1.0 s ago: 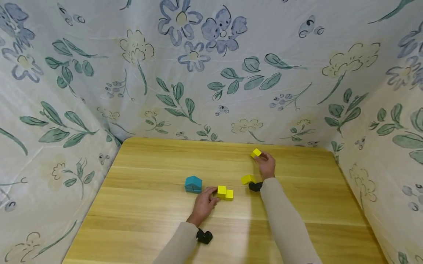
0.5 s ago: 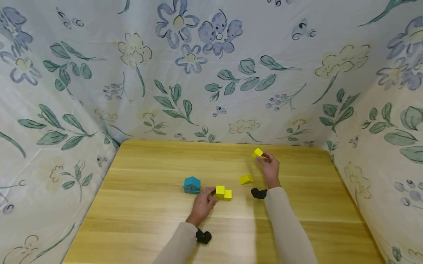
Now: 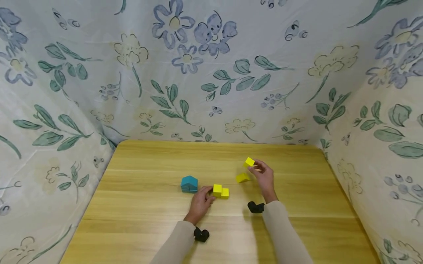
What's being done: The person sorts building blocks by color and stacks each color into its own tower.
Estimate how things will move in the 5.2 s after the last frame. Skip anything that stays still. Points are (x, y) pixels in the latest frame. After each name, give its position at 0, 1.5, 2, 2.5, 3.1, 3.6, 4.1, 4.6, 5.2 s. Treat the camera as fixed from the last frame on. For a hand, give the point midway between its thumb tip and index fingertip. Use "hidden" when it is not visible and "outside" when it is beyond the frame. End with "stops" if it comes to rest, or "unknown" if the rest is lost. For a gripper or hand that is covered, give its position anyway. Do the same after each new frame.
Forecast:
yellow cube block: (249, 163) (228, 188) stops
right hand: (254, 164) (233, 189) (230, 190) (230, 190) (234, 191) (251, 183) (250, 178) (249, 180) (248, 181)

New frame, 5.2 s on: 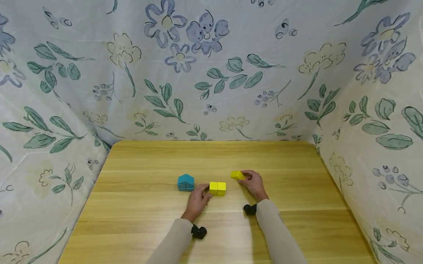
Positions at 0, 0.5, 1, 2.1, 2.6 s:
yellow triangular block: (238, 175) (237, 176) (235, 175) (218, 183) (217, 184)
right hand: (244, 178) (243, 177) (241, 177) (224, 185) (223, 186)

